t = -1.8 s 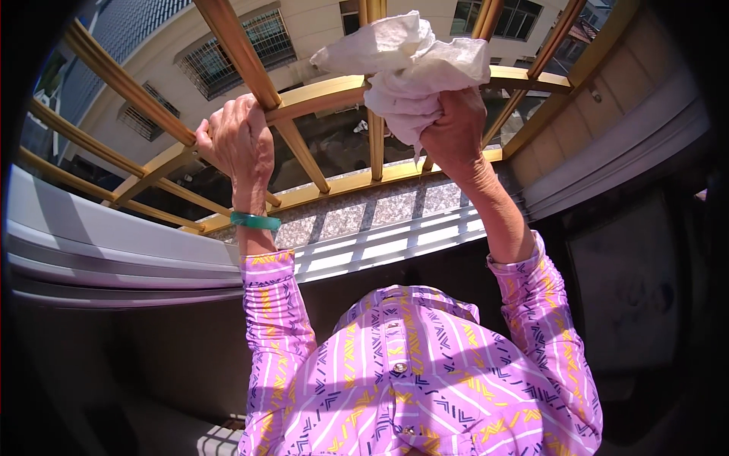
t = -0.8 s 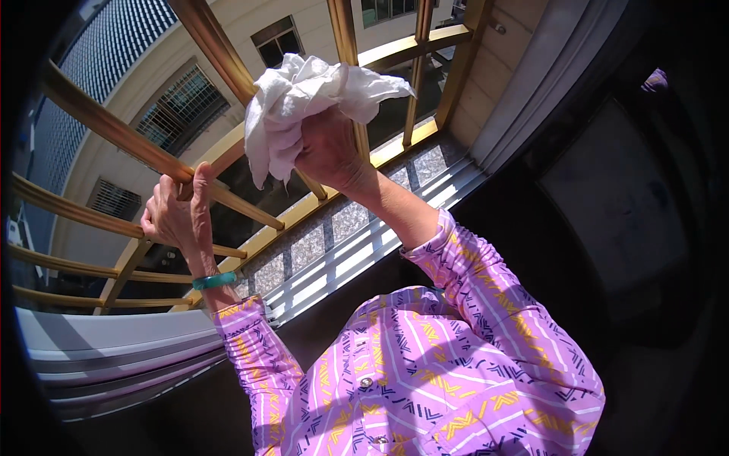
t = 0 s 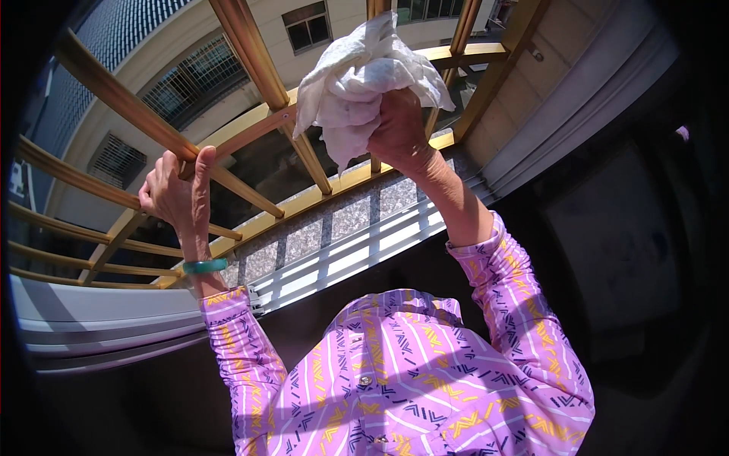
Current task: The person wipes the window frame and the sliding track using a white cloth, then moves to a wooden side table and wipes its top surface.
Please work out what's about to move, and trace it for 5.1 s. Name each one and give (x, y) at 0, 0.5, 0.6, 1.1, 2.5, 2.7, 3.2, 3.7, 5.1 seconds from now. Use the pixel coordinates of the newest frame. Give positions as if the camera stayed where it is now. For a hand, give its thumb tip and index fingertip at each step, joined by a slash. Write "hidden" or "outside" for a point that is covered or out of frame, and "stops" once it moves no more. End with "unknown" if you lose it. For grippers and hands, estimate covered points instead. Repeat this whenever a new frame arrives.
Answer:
white cloth: (362, 82) (331, 79) (330, 97) (242, 141) (257, 174) (278, 200) (189, 212) (212, 221) (337, 192)
left hand: (213, 150)/(185, 159) (204, 150)/(190, 155) (191, 156)/(191, 156) (189, 167)/(168, 151) (221, 348)/(201, 345) (218, 355)/(201, 352) (216, 380)/(211, 377) (216, 363)/(189, 367) (252, 215)/(225, 207)
right hand: (354, 103)/(357, 77) (319, 117)/(307, 94) (320, 140)/(312, 108) (262, 164)/(236, 149) (249, 178)/(246, 174) (271, 206)/(271, 192) (180, 217)/(180, 199) (205, 226)/(204, 211) (337, 183)/(343, 167)

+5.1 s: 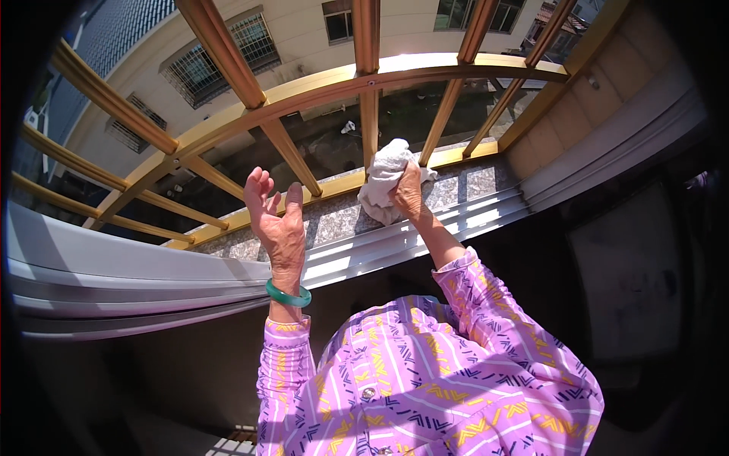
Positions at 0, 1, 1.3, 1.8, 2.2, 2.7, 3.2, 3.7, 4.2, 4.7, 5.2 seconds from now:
white cloth: (387, 178) (447, 120) (430, 159) (483, 147) (493, 137) (464, 180) (439, 188) (438, 160) (406, 175) (373, 222) (378, 234)
left hand: (299, 184)/(267, 170) (292, 120)/(294, 135) (287, 120)/(288, 136) (289, 131)/(291, 141) (287, 141)/(288, 151) (288, 144)/(289, 154) (292, 149)/(294, 156) (291, 123)/(290, 131) (295, 117)/(294, 129) (318, 143)/(286, 137) (318, 322)/(314, 318)
right hand: (388, 169)/(398, 153) (422, 105)/(445, 93) (421, 152)/(434, 138) (484, 135)/(496, 127) (487, 125)/(503, 117) (450, 193)/(461, 179) (437, 179)/(442, 159) (439, 154)/(443, 145) (398, 174)/(398, 158) (381, 246)/(370, 220) (385, 254)/(373, 240)

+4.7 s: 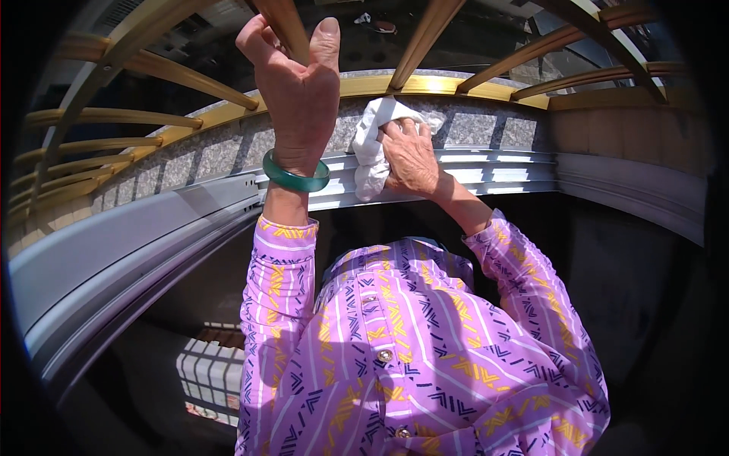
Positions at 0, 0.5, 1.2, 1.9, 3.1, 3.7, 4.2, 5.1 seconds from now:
white cloth: (378, 139) (383, 158) (321, 219) (218, 291) (146, 295) (155, 247) (187, 238) (250, 239)
sliding window panel with gray frame: (131, 299) (131, 299) (131, 299) (51, 317) (114, 75) (82, 156) (541, 195) (324, 267)
left hand: (330, 34)/(279, 21) (296, 250)/(291, 244) (265, 292)/(260, 266) (197, 310)/(208, 279) (136, 303)/(133, 289) (139, 241)/(126, 221) (165, 234)/(155, 204) (231, 244)/(204, 206)
right hand: (382, 169)/(375, 135) (387, 183)/(375, 164) (306, 233)/(304, 219) (167, 242)/(170, 201) (522, 161)/(546, 113) (561, 165)/(609, 170) (605, 178)/(620, 190) (592, 217)/(587, 211)

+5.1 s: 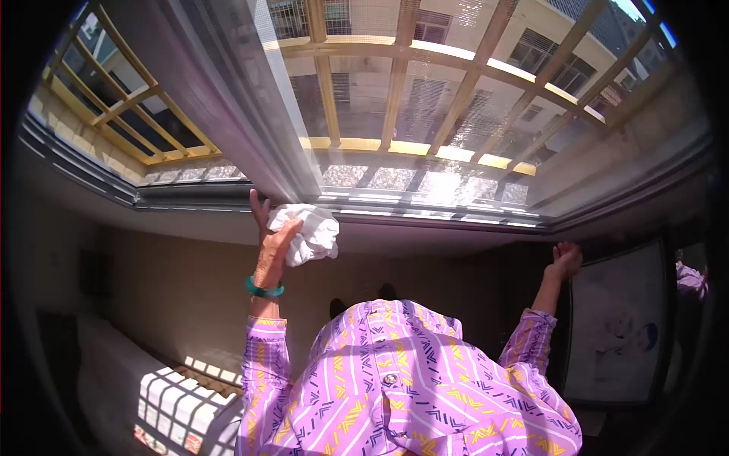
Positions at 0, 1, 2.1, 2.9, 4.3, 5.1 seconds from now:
white cloth: (308, 233) (241, 307) (110, 326) (74, 311) (70, 280) (79, 287)
sliding window panel with gray frame: (439, 97) (344, 143) hidden hidden hidden hidden
left hand: (295, 226)/(275, 199) (224, 351)/(233, 342) (127, 352)/(126, 352) (66, 329)/(67, 329) (70, 301)/(72, 302) (89, 309)/(89, 310)
right hand: (573, 238)/(569, 237) (229, 277)/(227, 281) (84, 299)/(95, 303) (73, 283)/(77, 279) (67, 277)/(69, 276) (81, 290)/(78, 292)

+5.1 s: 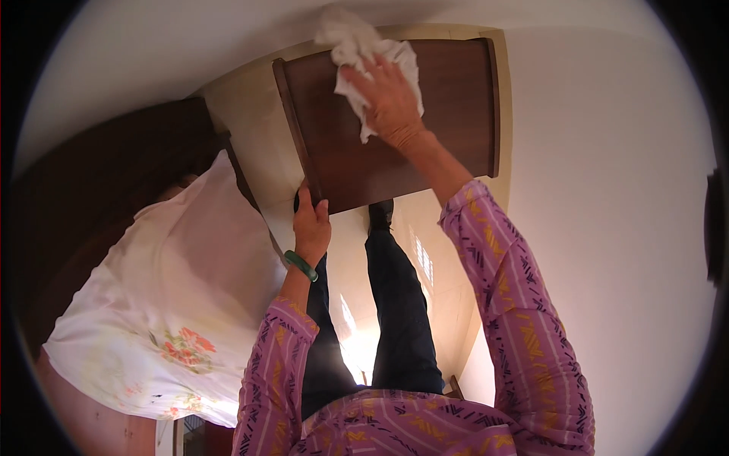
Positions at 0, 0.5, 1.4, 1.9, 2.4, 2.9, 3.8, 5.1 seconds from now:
white cloth: (374, 68) (330, 112) (486, 131) (471, 150) (322, 93) (316, 194) (415, 123) (288, 246)
dark wooden side table: (393, 120) (393, 120) (387, 125) (373, 147) (374, 153) (364, 137) (404, 172) (404, 172)
left hand: (322, 201)/(307, 178) (331, 200)/(315, 178) (318, 152)/(308, 155) (297, 185)/(295, 187) (294, 182)/(285, 187) (279, 173)/(256, 177) (388, 180)/(352, 110) (386, 139)/(349, 69)
right hand: (366, 95)/(347, 70) (332, 164)/(310, 131) (484, 149)/(483, 119) (470, 166)/(490, 138) (335, 107)/(319, 83) (339, 234)/(321, 212) (423, 113)/(416, 94) (281, 253)/(295, 238)

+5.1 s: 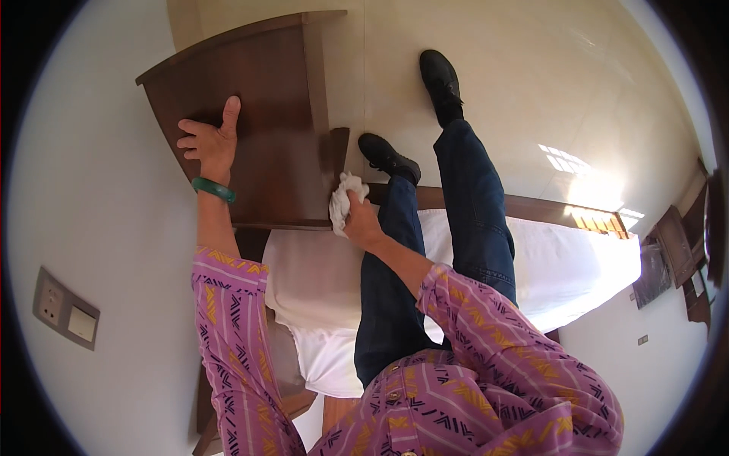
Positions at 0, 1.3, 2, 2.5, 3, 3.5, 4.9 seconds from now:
white cloth: (345, 202) (614, 216) (671, 245) (673, 246) (698, 260) (686, 280) (669, 270)
left hand: (234, 101)/(184, 128) (556, 121)/(542, 122) unknown
right hand: (345, 214)/(345, 191) (637, 210)/(631, 186) (674, 257)/(670, 249) (672, 260)/(671, 253) (694, 271)/(693, 266) (683, 293)/(681, 286) (670, 281)/(668, 274)

